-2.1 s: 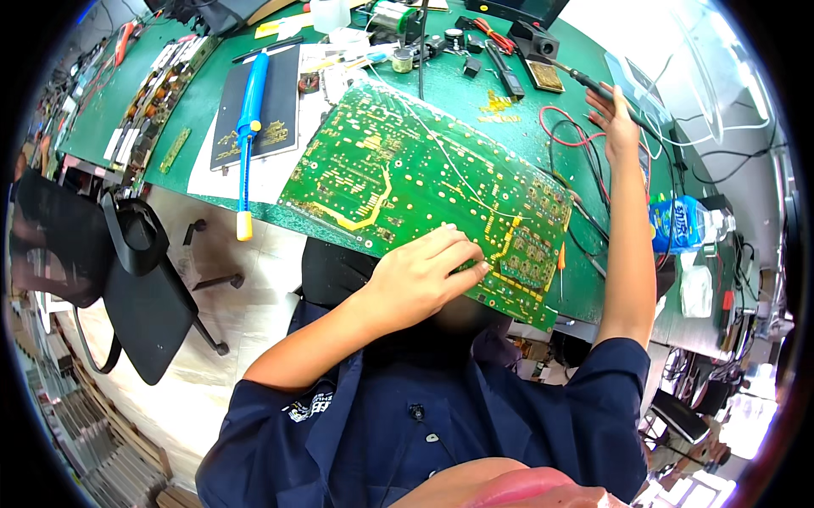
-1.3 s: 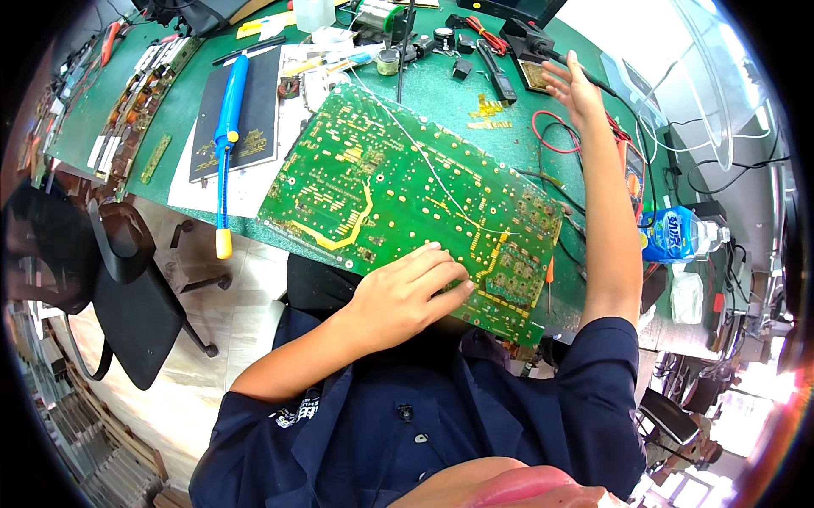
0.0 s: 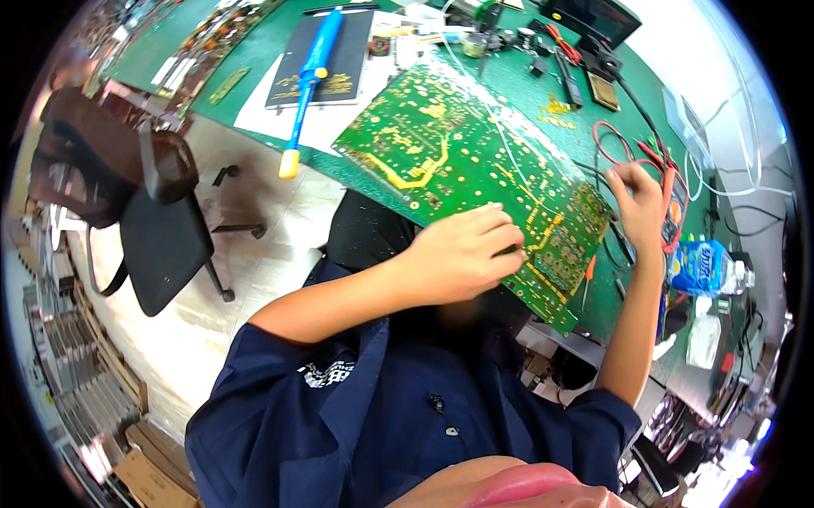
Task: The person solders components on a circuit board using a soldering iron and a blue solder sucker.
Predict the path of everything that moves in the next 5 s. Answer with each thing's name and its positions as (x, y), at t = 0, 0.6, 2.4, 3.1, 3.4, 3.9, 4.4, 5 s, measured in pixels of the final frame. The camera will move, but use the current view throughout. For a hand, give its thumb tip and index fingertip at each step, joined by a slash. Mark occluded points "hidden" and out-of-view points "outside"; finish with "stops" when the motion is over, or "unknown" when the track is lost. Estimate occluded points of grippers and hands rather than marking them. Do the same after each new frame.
green circuit board: (477, 180) (481, 170) (501, 161) (493, 137) (508, 135) (502, 154) (494, 165) (490, 184)
left hand: (496, 274)/(520, 260) (516, 270)/(532, 271) (560, 244)/(581, 245) (576, 246)/(589, 249) (567, 234)/(587, 245) (562, 239)/(581, 250) (553, 241)/(580, 254) (549, 257)/(583, 264)
right hand: (609, 176)/(613, 177) (626, 272)/(621, 265) (594, 267)/(595, 245) (585, 251)/(591, 239) (592, 254)/(594, 246) (586, 271)/(601, 248) (585, 271)/(591, 256) (592, 273)/(598, 263)

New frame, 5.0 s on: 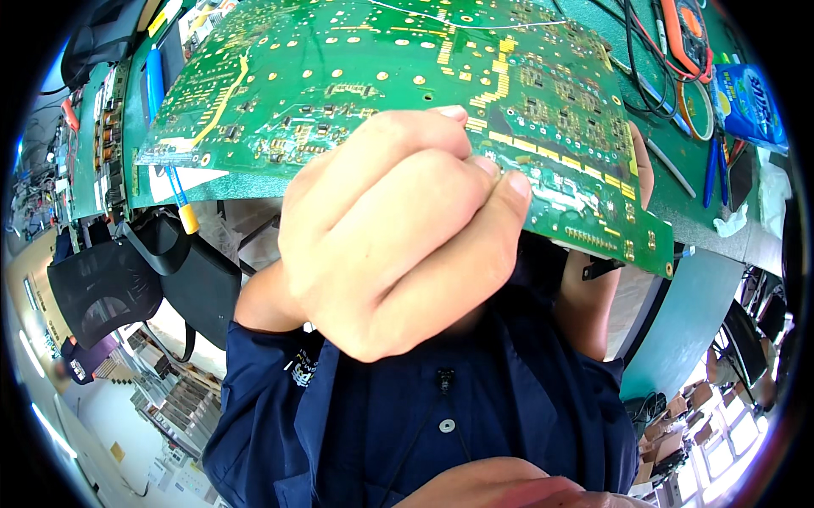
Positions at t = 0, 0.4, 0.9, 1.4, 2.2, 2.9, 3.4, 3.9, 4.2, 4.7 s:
green circuit board: (407, 79) (407, 77) (402, 80) (389, 62) (354, 21) (400, 80) stops
left hand: (472, 177)/(527, 182) (474, 190)/(523, 182) (480, 183)/(520, 176) (490, 182)/(513, 181) (503, 120)/(521, 143) (490, 183)/(496, 196) (477, 284)/(477, 272) (445, 274)/(441, 252) (392, 278)/(376, 260) (258, 227)/(239, 221)
right hand: (588, 160)/(602, 130) (593, 152)/(601, 117) (587, 161)/(597, 124) (637, 156)/(635, 130) (626, 152)/(636, 135) (668, 149)/(674, 139) (645, 158)/(654, 144) outside unknown

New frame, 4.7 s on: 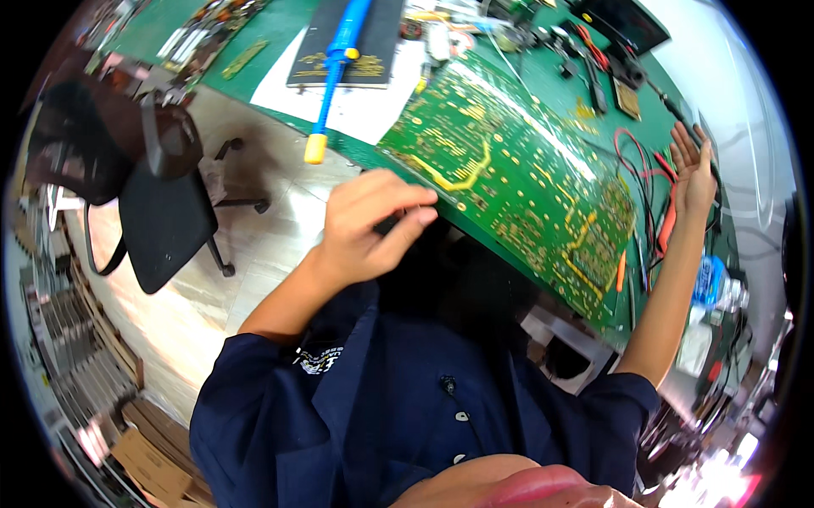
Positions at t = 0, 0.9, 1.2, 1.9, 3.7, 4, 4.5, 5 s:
black-handled soldering iron: (680, 119) (689, 225) (679, 228) (649, 264) hidden (652, 281) (624, 292) (610, 294)
solder wire: (524, 91) (576, 188) (567, 201) (562, 215) (573, 223) stops
left hand: (430, 212)/(430, 198) (569, 183)/(567, 176) (561, 192)/(571, 187) (548, 203)/(559, 200) (550, 208)/(560, 202) (550, 205)/(562, 202) (552, 207)/(566, 207) (550, 246)/(572, 204)
right hand: (706, 141)/(692, 128) (720, 285)/(693, 221) (712, 282)/(695, 231) (693, 278)/(666, 259) unknown

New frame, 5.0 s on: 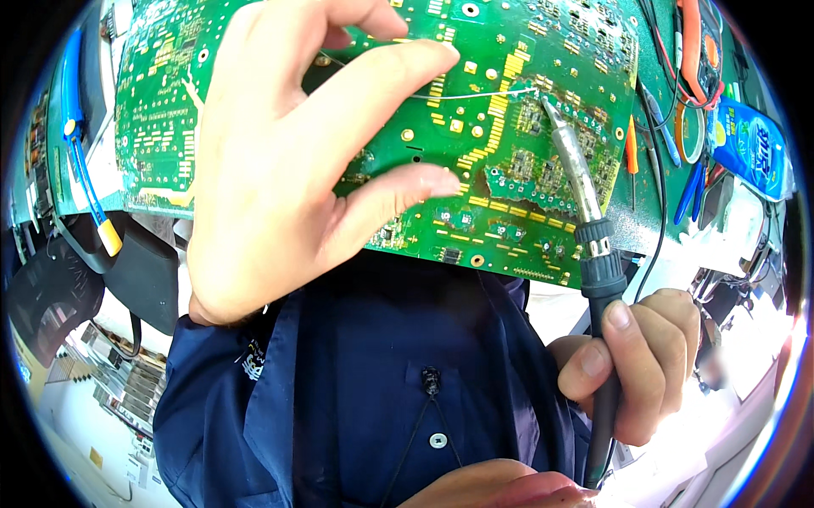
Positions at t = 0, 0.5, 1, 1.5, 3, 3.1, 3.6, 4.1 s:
green circuit board: (401, 127) (406, 143) (408, 142) (410, 141) (441, 124) stops
black-handled soldering iron: (599, 264) (591, 267) (573, 273) (585, 268) (595, 264) stops
solder wire: (458, 97) (458, 97) (458, 97) (458, 97) (526, 68) (525, 68) (528, 53) (536, 58)
left hand: (430, 168)/(440, 57) (415, 181)/(433, 53) unknown
right hand: (592, 325)/(625, 304) (589, 349)/(619, 309) (565, 351)/(593, 307) (575, 343)/(609, 297) (593, 325)/(621, 290) (592, 325)/(620, 291) (584, 323)/(610, 290) (585, 322)/(612, 289)

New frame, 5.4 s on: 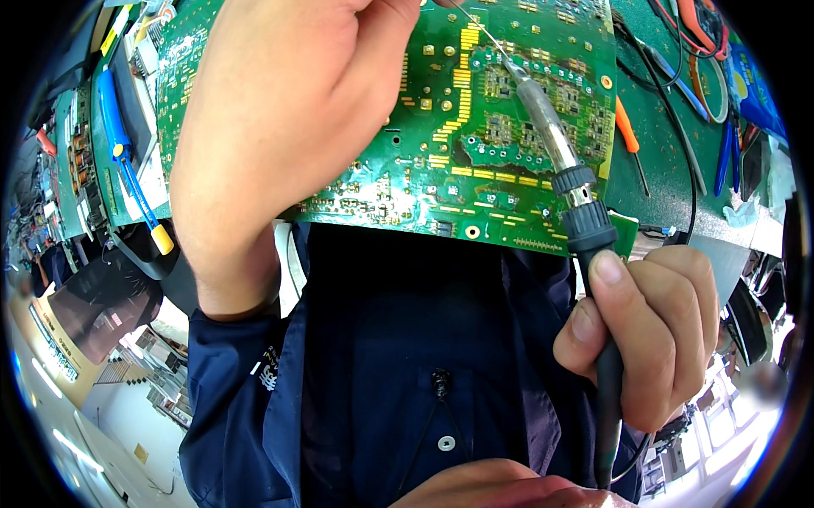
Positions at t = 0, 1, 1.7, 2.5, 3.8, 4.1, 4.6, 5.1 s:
green circuit board: (413, 104) (413, 104) (413, 104) (372, 104) (382, 109) (395, 112) (388, 108) (395, 112)
black-handled soldering iron: (586, 222) (588, 223) (571, 229) (573, 229) (543, 226) (538, 227) (546, 228) (539, 225)
solder wire: (476, 23) (473, 24) (217, 63) stops
left hand: outside outside (385, 131)/(402, 44) (387, 153)/(407, 67) (380, 142)/(395, 61) (357, 128)/(365, 63) (364, 122)/(374, 54) (357, 129)/(362, 64)
right hand: (592, 293)/(612, 247) (594, 293)/(615, 246) (576, 301)/(595, 255) (581, 304)/(605, 258) (539, 301)/(562, 248) (538, 303)/(553, 252) (540, 303)/(561, 256) (536, 297)/(557, 248)

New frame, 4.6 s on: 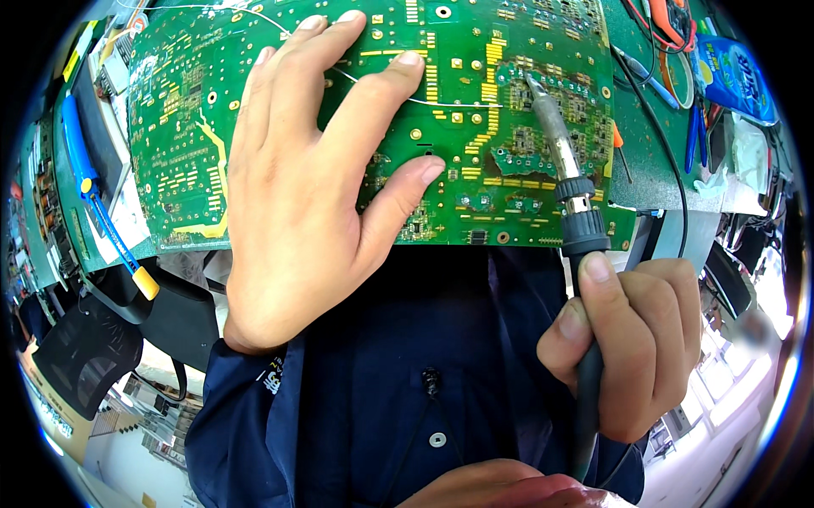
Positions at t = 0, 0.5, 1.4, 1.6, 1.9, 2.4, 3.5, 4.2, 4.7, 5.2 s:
green circuit board: (401, 121) (403, 124) (321, 87) stops
black-handled soldering iron: (582, 229) (579, 228) (608, 221) (608, 219) (610, 214) (602, 218) (610, 214) (618, 210) (622, 199) (628, 199)
blue solder sucker: (86, 185) (86, 185) (86, 185) (86, 185) (97, 165) (96, 162) (151, 297) (201, 277) (220, 254) (222, 248)
left hand: (370, 136)/(386, 63) (360, 143)/(368, 74) (217, 196)/(136, 145) (63, 196)/(55, 186) (75, 167)/(79, 163) (87, 154)/(78, 156) (133, 287)/(135, 280) (172, 263)/(188, 276) (197, 238)/(206, 251) (204, 234)/(214, 246)
right hand: (584, 293)/(600, 251) (582, 288)/(600, 245) (627, 243)/(624, 214) (632, 242)/(625, 215) (628, 238)/(630, 209) (625, 242)/(620, 219) (626, 236)/(629, 204) (635, 241)/(642, 194) (640, 225)/(646, 186) (646, 225)/(648, 195)

